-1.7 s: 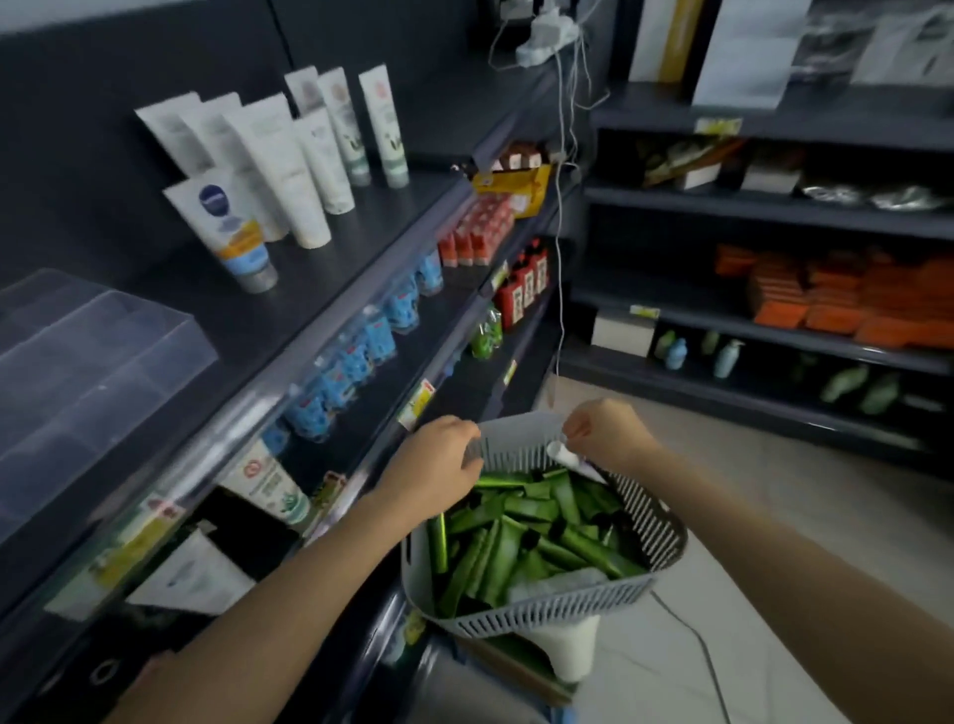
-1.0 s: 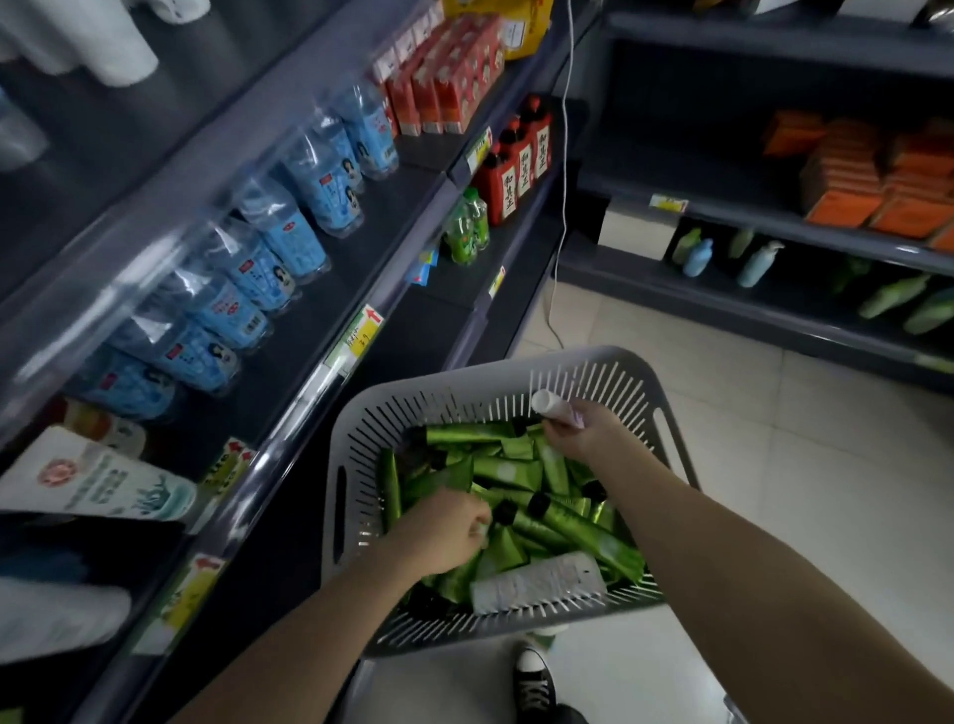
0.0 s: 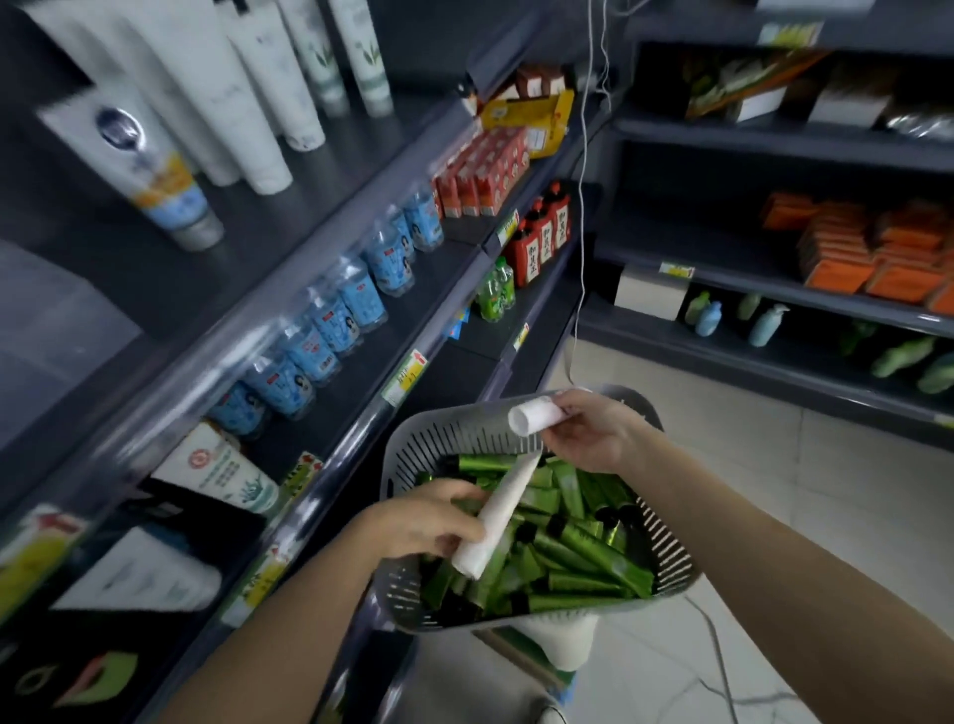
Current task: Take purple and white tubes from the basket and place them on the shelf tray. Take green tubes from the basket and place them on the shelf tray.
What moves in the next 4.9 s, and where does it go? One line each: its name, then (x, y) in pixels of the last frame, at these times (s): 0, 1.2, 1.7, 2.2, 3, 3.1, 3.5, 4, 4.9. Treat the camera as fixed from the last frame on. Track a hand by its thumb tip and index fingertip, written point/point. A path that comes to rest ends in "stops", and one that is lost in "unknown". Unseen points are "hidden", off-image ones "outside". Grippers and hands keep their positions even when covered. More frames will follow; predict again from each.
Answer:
left hand: (484, 541)/(497, 509) outside unknown

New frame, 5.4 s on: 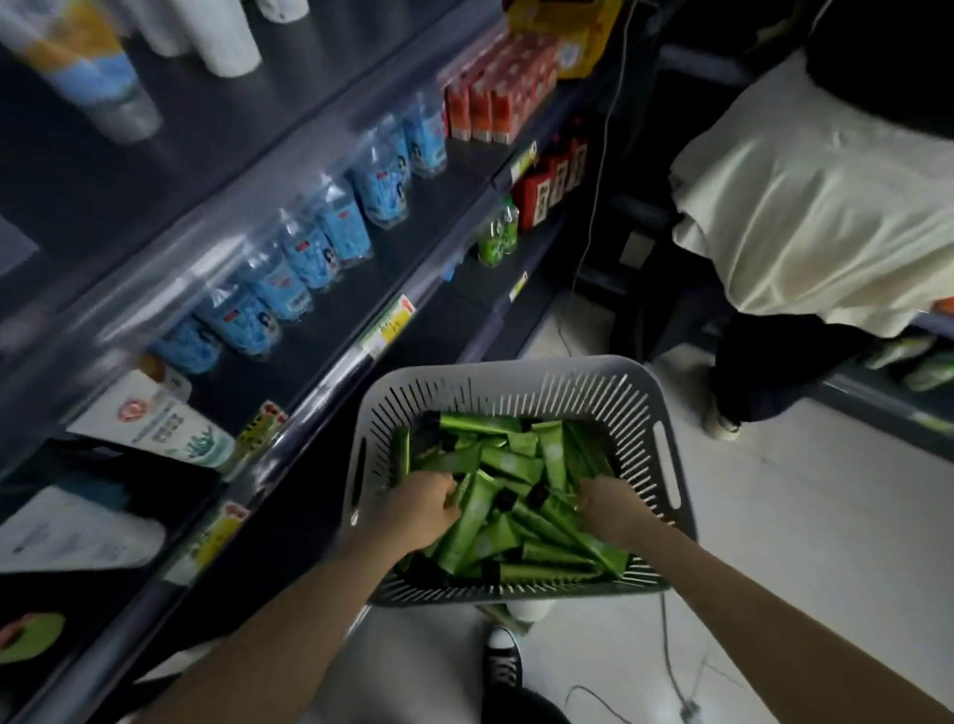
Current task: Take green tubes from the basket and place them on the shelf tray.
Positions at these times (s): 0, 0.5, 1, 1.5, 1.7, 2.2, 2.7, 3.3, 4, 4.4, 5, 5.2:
green tube with black cap: (467, 521) (477, 514) (456, 461) (163, 256) outside outside outside outside outside stops
green tube with black cap: (584, 534) (584, 522) (545, 447) (243, 211) outside outside outside outside stops
green tube with black cap: hidden hidden hidden hidden hidden hidden hidden hidden hidden (432, 536) (461, 506) (475, 488)
left hand: (461, 506)/(448, 506) (489, 524)/(480, 523) (458, 460)/(446, 455) (139, 255)/(105, 251) outside outside outside outside (83, 176)/(46, 131) (396, 412)/(392, 406) (468, 493)/(469, 490) (484, 497)/(471, 500)
right hand: (582, 510)/(584, 509) (591, 557)/(592, 512) (542, 436)/(558, 432) (240, 182)/(223, 152) outside outside outside outside (149, 136)/(118, 96) (516, 414)/(504, 420) (572, 508)/(566, 512) (539, 486)/(536, 496)

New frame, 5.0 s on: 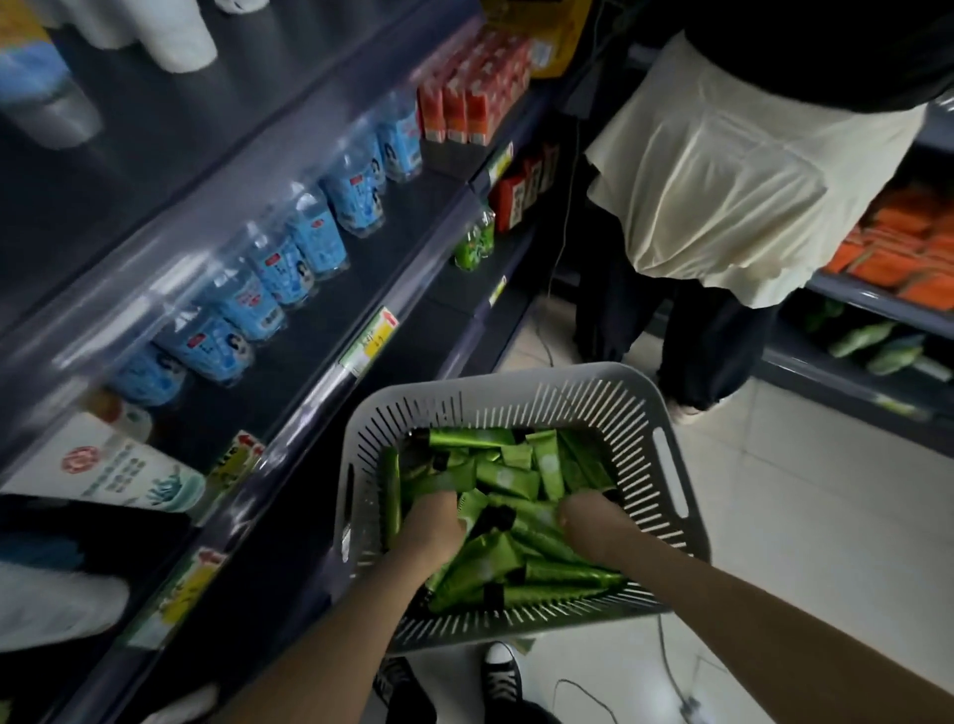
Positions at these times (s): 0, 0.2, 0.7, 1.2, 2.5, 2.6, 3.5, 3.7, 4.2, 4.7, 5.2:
green tube with black cap: (459, 530) (472, 509) (417, 488) (363, 434) hidden hidden outside outside outside outside outside
green tube with black cap: hidden (508, 481) (462, 475) (455, 446) outside outside outside outside outside stops
left hand: (465, 515)/(466, 511) (482, 517)/(469, 522) (416, 464)/(404, 470) (359, 403)/(346, 416) unknown
right hand: (574, 522)/(566, 526) (538, 502)/(535, 512) (469, 467)/(483, 482) (464, 395)/(472, 407) unknown

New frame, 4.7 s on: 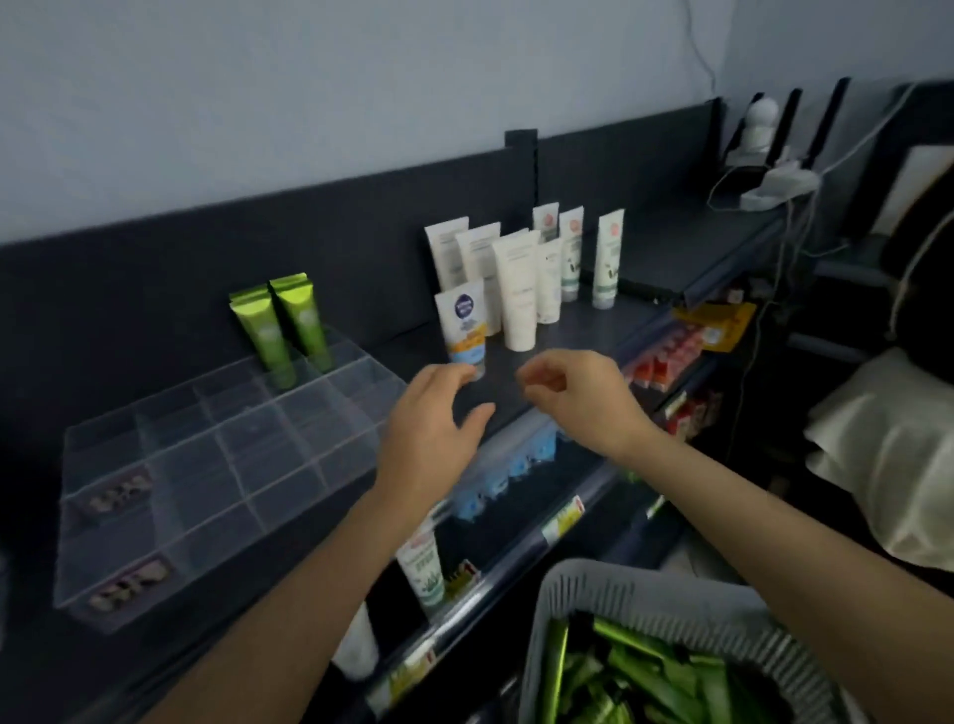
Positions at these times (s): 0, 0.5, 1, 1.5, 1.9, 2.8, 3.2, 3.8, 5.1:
green tube with black cap: hidden hidden outside (596, 720) (596, 655) (311, 363) (184, 351) (177, 377) (174, 404)
green tube with black cap: hidden hidden outside outside (703, 671) (383, 316) (221, 301) (211, 352) (194, 368)
left hand: (487, 403)/(471, 367) (645, 620)/(635, 605) (596, 714)/(593, 723) outside (596, 657)/(595, 648) (289, 316)/(274, 326) (107, 307)/(147, 299) (105, 341)/(118, 339) (147, 355)/(143, 336)
right hand: (530, 386)/(520, 374) (718, 653)/(709, 665) outside outside (723, 644)/(748, 658) (391, 245)/(430, 277) (209, 244)/(251, 259) (191, 320)/(201, 323) (290, 329)/(287, 320)

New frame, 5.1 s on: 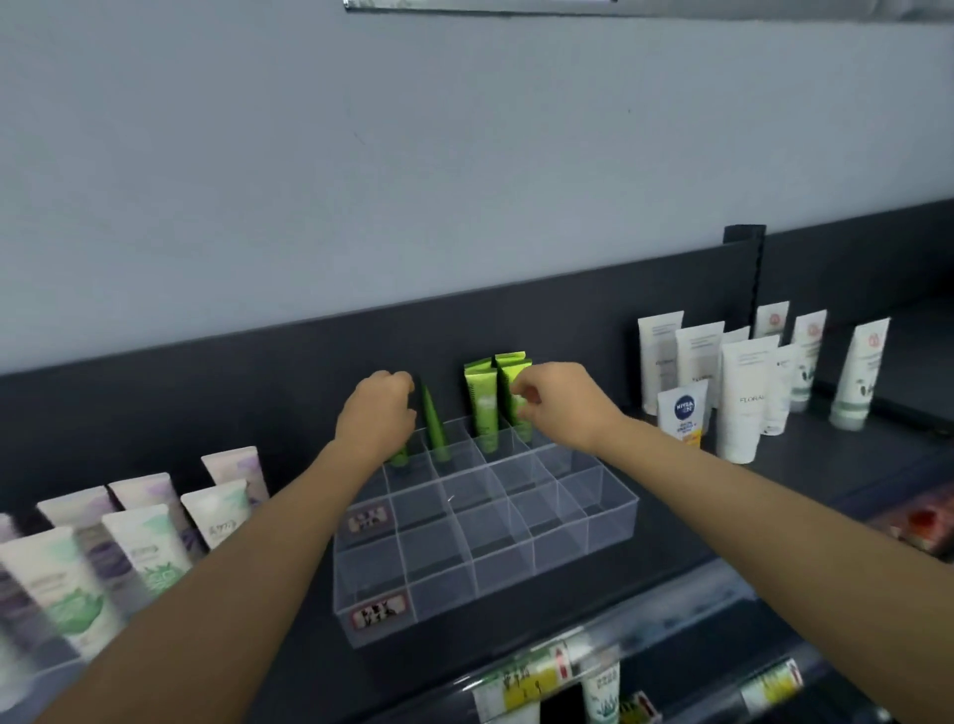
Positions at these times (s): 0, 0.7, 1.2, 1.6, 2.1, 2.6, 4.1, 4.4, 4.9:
green tube with black cap: (400, 445) (388, 418) (388, 418) (388, 418) (398, 435) stops
green tube with black cap: (434, 422) (428, 411) (429, 406) (443, 395) stops
green tube with black cap: hidden hidden hidden hidden hidden hidden outside outside (677, 503)
green tube with black cap: hidden hidden hidden hidden hidden hidden outside outside (742, 520)
left hand: (406, 407)/(404, 390) (371, 398)/(373, 391) (371, 397)/(372, 388) (375, 394)/(378, 383) (516, 432)/(510, 414) (842, 701)/(825, 668) outside outside (673, 487)/(658, 458)
right hand: (521, 404)/(517, 394) (442, 380)/(439, 387) (455, 362)/(438, 367) (464, 354)/(447, 355) (566, 412)/(553, 404) (890, 703)/(874, 691) outside outside (719, 430)/(730, 453)

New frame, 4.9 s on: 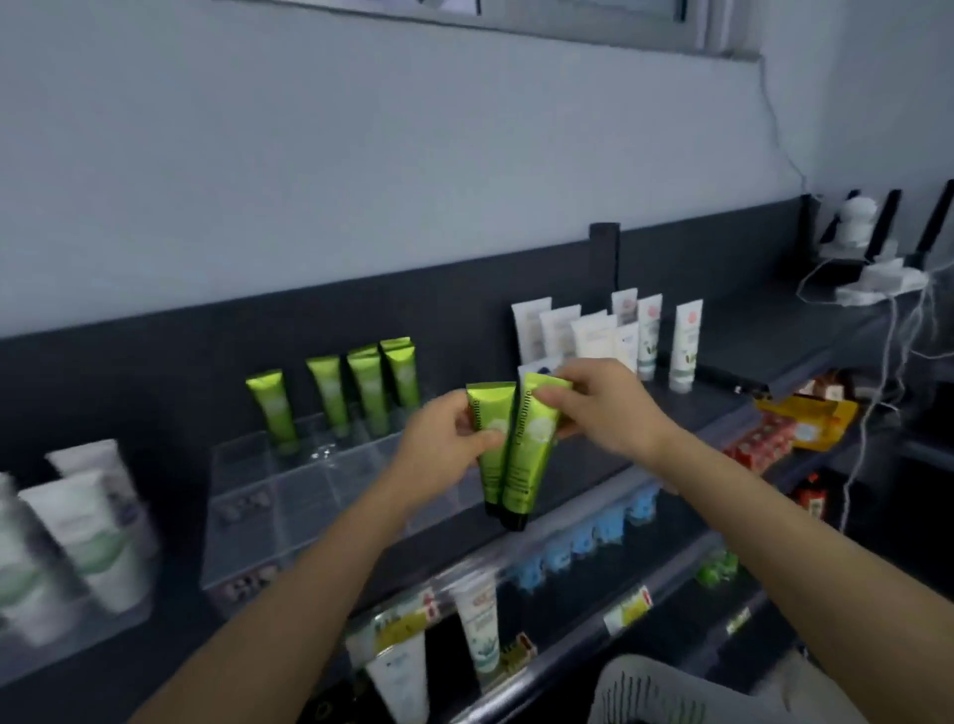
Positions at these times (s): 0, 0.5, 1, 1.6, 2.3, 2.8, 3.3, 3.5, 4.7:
green tube with black cap: (492, 445) (250, 375) (254, 400) (257, 415) (298, 425) hidden hidden hidden hidden
green tube with black cap: (531, 449) (326, 358) (306, 381) (308, 392) (350, 406) hidden hidden hidden hidden
left hand: (504, 438)/(497, 416) (260, 368)/(246, 373) (267, 399)/(258, 398) (268, 405)/(228, 387) (563, 514)/(553, 489) outside outside outside outside
right hand: (537, 387)/(547, 406) (343, 319)/(350, 326) (309, 356)/(317, 357) (322, 359)/(320, 341) (613, 517)/(608, 504) outside outside outside outside

